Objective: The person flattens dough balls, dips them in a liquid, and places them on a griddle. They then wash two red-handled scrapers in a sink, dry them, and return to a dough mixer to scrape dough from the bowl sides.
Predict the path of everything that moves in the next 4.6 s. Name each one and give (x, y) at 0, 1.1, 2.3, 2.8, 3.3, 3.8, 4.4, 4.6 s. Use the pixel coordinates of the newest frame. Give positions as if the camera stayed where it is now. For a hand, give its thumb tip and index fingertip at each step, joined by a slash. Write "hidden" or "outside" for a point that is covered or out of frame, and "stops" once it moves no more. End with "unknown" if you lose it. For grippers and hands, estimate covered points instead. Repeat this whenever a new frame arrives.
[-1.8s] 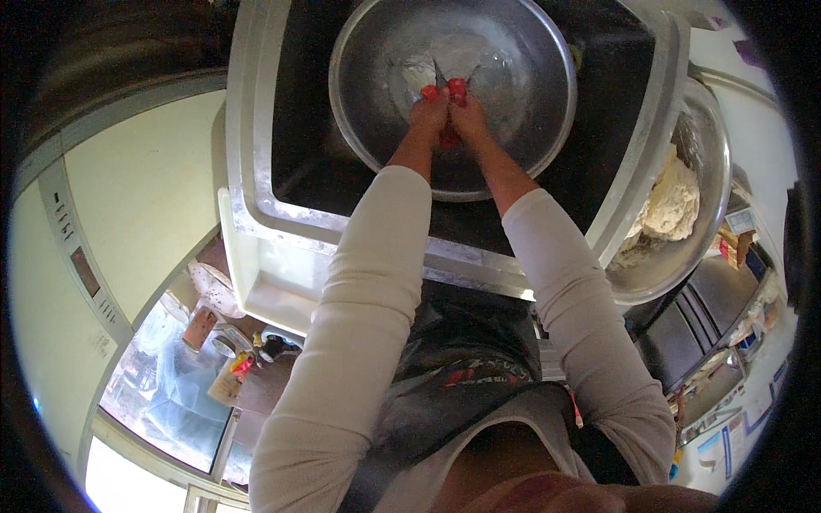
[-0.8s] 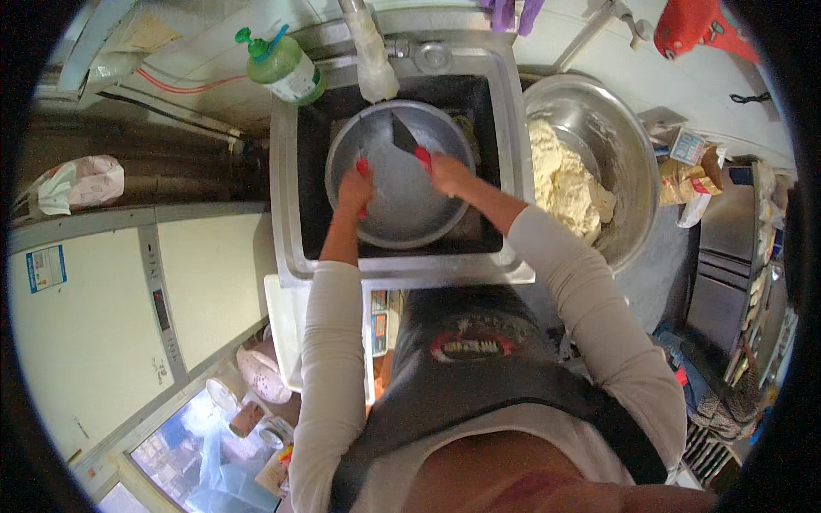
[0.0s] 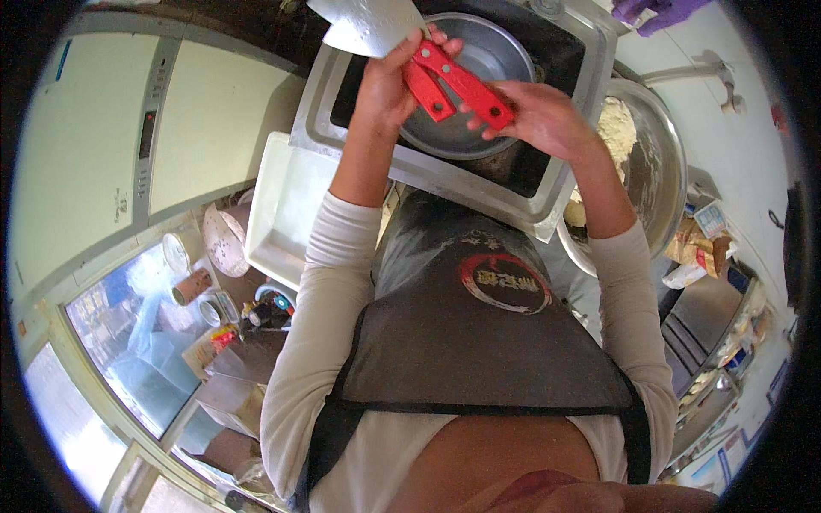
narrow red-handled metal scraper: (405, 64) (424, 93) hidden hidden (440, 82) stops
wide red-handled metal scraper: (422, 49) (438, 97) (474, 77) stops
left hand: (405, 33)/(430, 34) (434, 101)/(424, 97) (450, 78)/(451, 79) (450, 107)/(453, 90) (471, 108)/(464, 94) (448, 76)/(454, 78) (430, 102)/(444, 95) (452, 111)/(458, 99)
right hand: (512, 74)/(465, 91) (491, 107)/(498, 106) (457, 95)/(453, 99) (445, 96)/(434, 99) (482, 104)/(482, 107) (461, 81)/(447, 80) (444, 105)/(436, 102) (427, 98)/(424, 92)

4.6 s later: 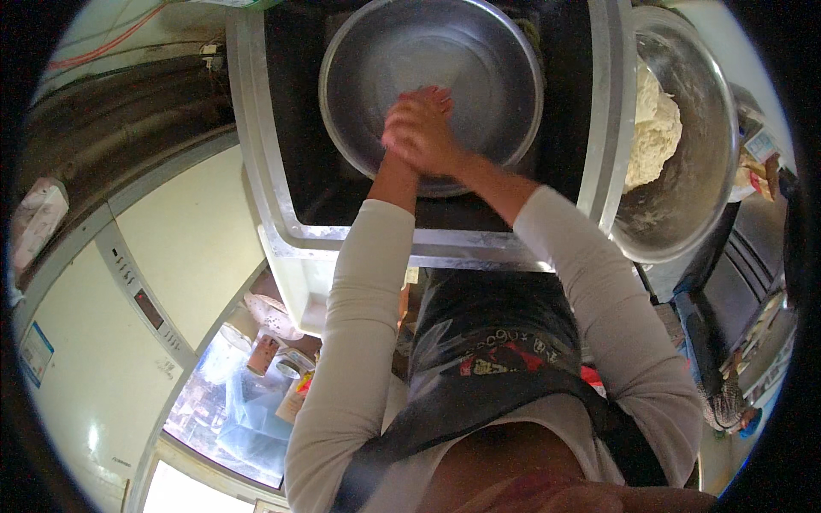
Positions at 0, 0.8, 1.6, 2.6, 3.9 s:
left hand: (438, 116)/(439, 97) (448, 122)/(458, 91) (408, 83)/(451, 72) (419, 97)/(423, 95) (407, 95)/(412, 93)
right hand: (395, 134)/(389, 125) (406, 127)/(400, 120) (440, 34)/(430, 39) (423, 148)/(409, 132) (445, 104)/(442, 101)

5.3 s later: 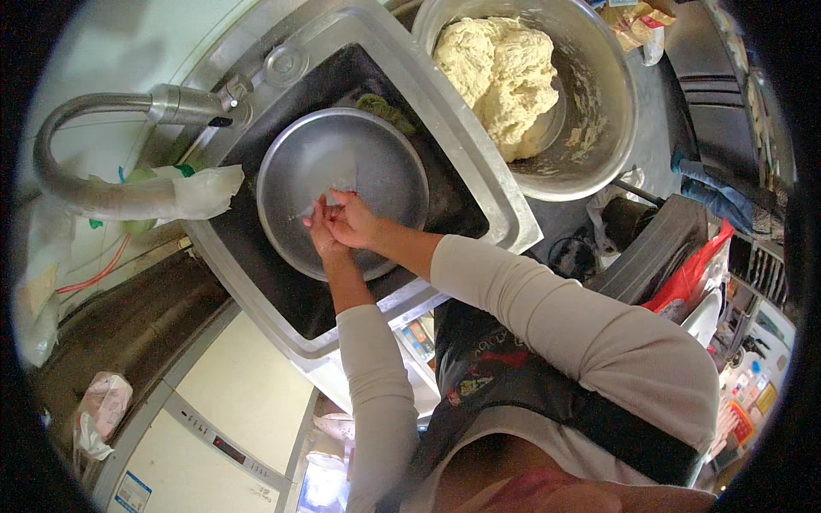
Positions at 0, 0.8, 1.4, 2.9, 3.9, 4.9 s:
narrow red-handled metal scraper: (330, 215) (330, 215) hidden hidden (331, 210) (319, 229)
wide red-handled metal scraper: (356, 198) (356, 198) hidden hidden (349, 195) (325, 214)
left hand: (318, 203)/(325, 195) (319, 232)/(310, 205) (349, 172)/(334, 153) outside (353, 214)/(340, 216) (331, 246)/(317, 235)
right hand: (327, 193)/(318, 201) (343, 232)/(337, 214) outside outside (510, 123)/(511, 104) (457, 129)/(450, 109)

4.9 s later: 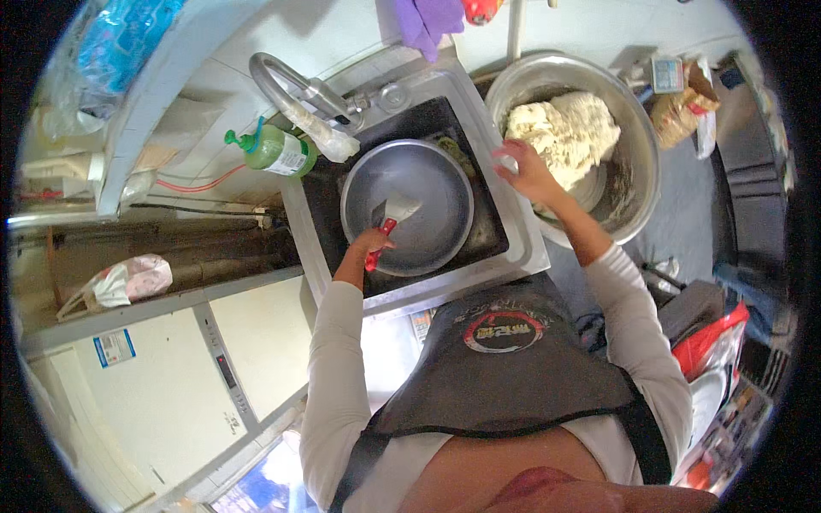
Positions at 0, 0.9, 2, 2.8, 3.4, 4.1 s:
narrow red-handled metal scraper: (384, 226) (389, 244) hidden hidden hidden (428, 27)
wide red-handled metal scraper: (391, 221) (393, 238) hidden hidden hidden (393, 14)
purple cloth: (427, 23) (471, 23) (435, 1) outside outside outside
left hand: (388, 246)/(379, 236) (406, 251)/(395, 248) (417, 21)/(392, 17) outside (367, 5)/(357, 1) outside
right hand: (498, 168)/(497, 154) (474, 6)/(488, 7) outside outside outside (438, 8)/outside

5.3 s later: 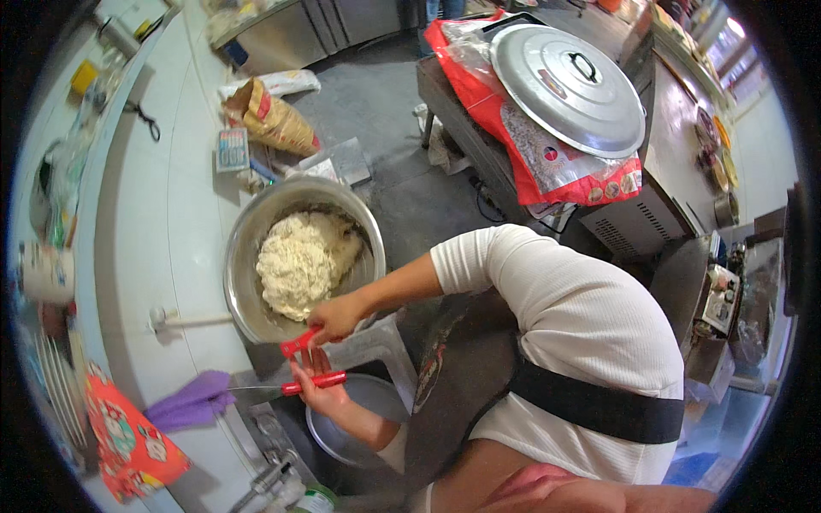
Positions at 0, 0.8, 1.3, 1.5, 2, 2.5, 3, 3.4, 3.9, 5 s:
narrow red-handled metal scraper: (312, 335) (455, 46) (449, 13) outside outside outside outside outside outside outside
wide red-handled metal scraper: (285, 389) (359, 97) (387, 29) outside outside outside outside outside outside (598, 68)
left hand: (291, 376)/(292, 356) (374, 102)/(374, 106) (386, 31)/(391, 36) outside/(388, 3) outside outside outside outside outside (579, 61)/(586, 68)
right hand: (311, 347)/(326, 341) (464, 73)/(463, 82) (442, 25)/(443, 26) outside outside outside outside outside outside outside/(515, 4)

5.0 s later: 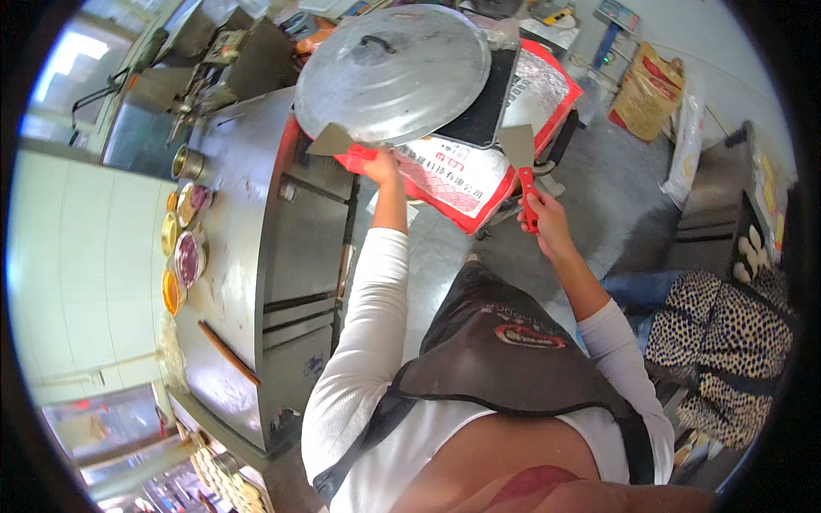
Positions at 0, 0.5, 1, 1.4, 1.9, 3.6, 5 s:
narrow red-handled metal scraper: (525, 171) (500, 155) (486, 143) (485, 126) (485, 126) hidden hidden
wide red-handled metal scraper: (350, 150) (313, 148) (331, 151) (456, 117) hidden hidden hidden
white plastic dough scraper: hidden hidden hidden hidden hidden (605, 48) (563, 20)
left hand: (382, 146)/(370, 143) (345, 154)/(333, 149) (359, 156)/(351, 157) (456, 147)/(445, 138) (492, 121)/(472, 111) outside outside
right hand: (531, 191)/(522, 193) (505, 175)/(504, 178) (498, 170)/(505, 160) (574, 168)/(573, 158) (644, 155)/(641, 151) (609, 46)/(610, 49) (559, 14)/(561, 17)

